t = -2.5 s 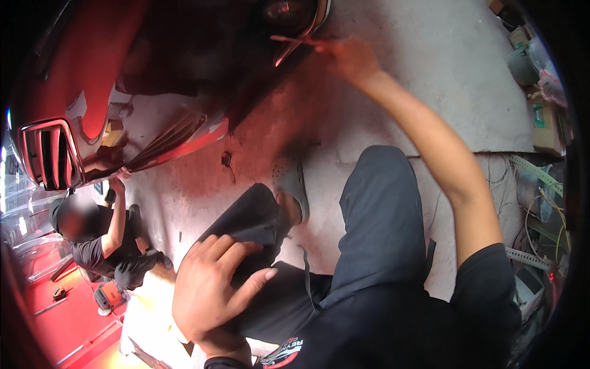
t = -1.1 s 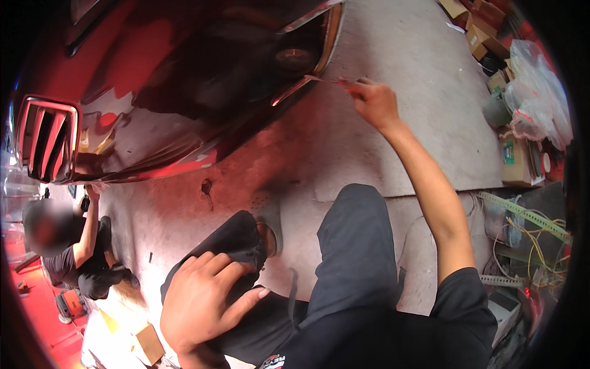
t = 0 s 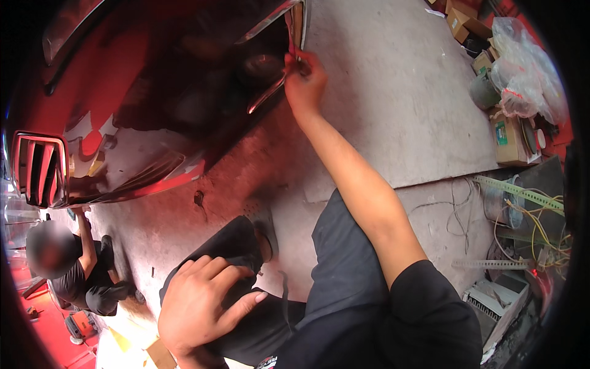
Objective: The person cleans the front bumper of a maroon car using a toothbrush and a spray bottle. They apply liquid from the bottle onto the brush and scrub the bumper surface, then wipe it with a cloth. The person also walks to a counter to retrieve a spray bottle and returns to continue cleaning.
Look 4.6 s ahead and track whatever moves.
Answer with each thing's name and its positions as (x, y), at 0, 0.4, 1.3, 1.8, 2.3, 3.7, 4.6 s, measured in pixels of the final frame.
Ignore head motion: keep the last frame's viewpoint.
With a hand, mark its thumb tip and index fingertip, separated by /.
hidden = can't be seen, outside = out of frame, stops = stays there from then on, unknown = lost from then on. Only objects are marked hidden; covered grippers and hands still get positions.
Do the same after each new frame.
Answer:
purple toothbrush: (293, 42) (290, 49) (285, 55) (297, 67) hidden hidden outside
left hand: (262, 297)/(244, 279) (266, 298)/(247, 277) (269, 294)/(251, 274) (276, 257)/(257, 241) (320, 210)/(310, 203) outside outside
right hand: (289, 67)/(291, 58) (287, 64)/(289, 61) (289, 68)/(290, 65) (301, 80)/(305, 72) unknown

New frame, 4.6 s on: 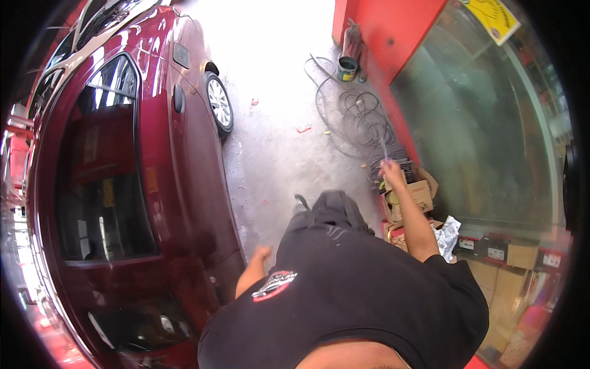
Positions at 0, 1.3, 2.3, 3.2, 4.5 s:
purple toothbrush: (384, 152) hidden outside (427, 25) (518, 44)
left hand: (271, 244)/(268, 248) outside outside outside/(426, 2) (483, 42)/(492, 48)
right hand: (382, 165)/(382, 169) (312, 60)/(316, 67) outside (424, 22)/(422, 22) (515, 40)/(514, 43)

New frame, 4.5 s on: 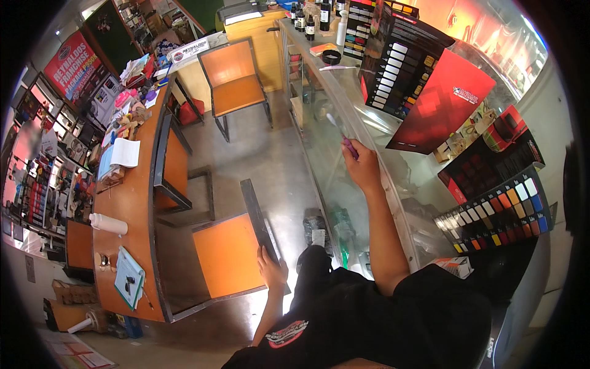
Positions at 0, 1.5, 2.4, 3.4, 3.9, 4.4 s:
purple toothbrush: (343, 137) (258, 107) (283, 61) (277, 90) stops
left hand: (280, 260)/(262, 247) (224, 173)/(221, 170) (285, 15)/(287, 7) (300, 17)/(307, 14) (297, 14)/(303, 10) (306, 16)/(312, 14)
right hand: (343, 148)/(345, 146) (254, 107)/(257, 109) (272, 63)/(274, 64) (267, 89)/(270, 91) stops

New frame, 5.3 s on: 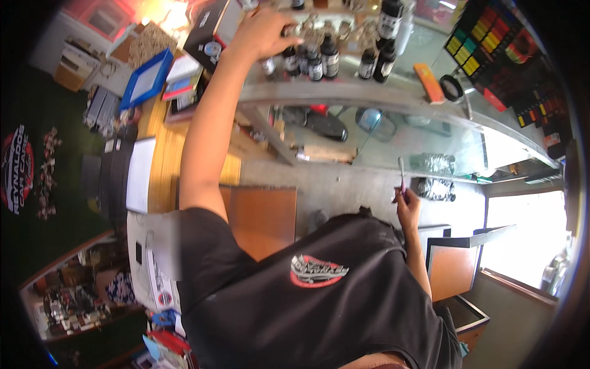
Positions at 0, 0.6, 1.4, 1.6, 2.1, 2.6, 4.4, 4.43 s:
purple toothbrush: (403, 180) (395, 178) (395, 180) (395, 181) (392, 181) (395, 180) (388, 201) (390, 203)
left hand: (295, 37)/(292, 23) (268, 40)/(258, 29) (257, 43)/(253, 31) (258, 44)/(255, 30) (260, 40)/(257, 25) (258, 23)/(260, 11) (265, 29)/(266, 18) (267, 29)/(268, 18)
right hand: (398, 190)/(396, 190) (391, 190)/(390, 190) (391, 193)/(389, 192) (391, 193)/(389, 193) (388, 193)/(386, 194) (390, 191)/(387, 191) (388, 212)/(388, 211) (387, 212)/(387, 211)

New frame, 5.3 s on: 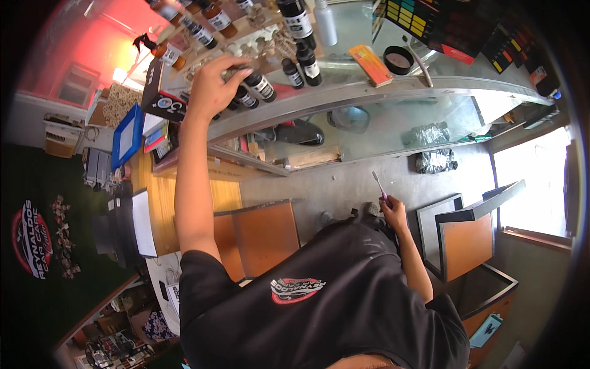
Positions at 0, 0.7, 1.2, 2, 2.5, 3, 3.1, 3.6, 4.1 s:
purple toothbrush: (382, 189) (423, 170) (479, 149) (539, 173) (553, 192) (564, 192) (564, 191) hidden hidden
black spray bottle with white label: (258, 84) (400, 147) (482, 150) (535, 156) (544, 171) (551, 178) (554, 176) (565, 162) (559, 128)
left hand: (245, 73)/(244, 62) (388, 106)/(391, 94) (498, 129)/(502, 129) (546, 149)/(548, 148) (552, 175)/(553, 174) (559, 182)/(558, 179) (560, 179)/(560, 176) unknown
right hand: (382, 204)/(382, 203) (423, 181)/(420, 181) (474, 157)/(469, 158) (537, 172)/(531, 166) (553, 192)/(551, 186) (563, 194)/(564, 188) (564, 193)/(564, 186) unknown

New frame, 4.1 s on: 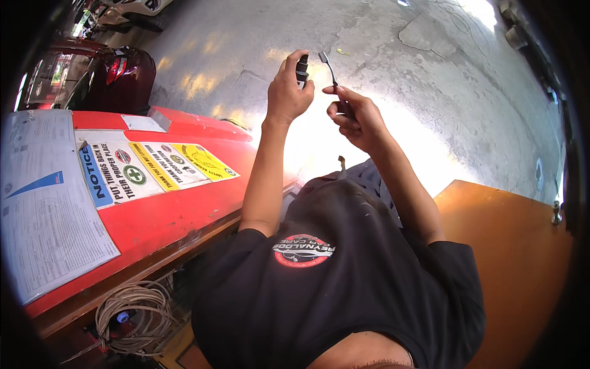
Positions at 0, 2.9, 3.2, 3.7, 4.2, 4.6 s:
purple toothbrush: (333, 79) (281, 233) (251, 250) (237, 361) outside outside
black spray bottle with white label: (301, 72) (344, 274) (326, 279) (243, 352) (239, 366) (252, 367)
left hand: (309, 83)/(305, 54) (335, 272)/(335, 277) (314, 282)/(313, 282) (238, 348)/(233, 350) (234, 366)/outside (249, 368)/outside
right hand: (342, 92)/(325, 94) (283, 229)/(285, 223) (256, 246)/(256, 243) (230, 351)/(230, 353) (223, 361)/(225, 363) (210, 335)/(208, 336)

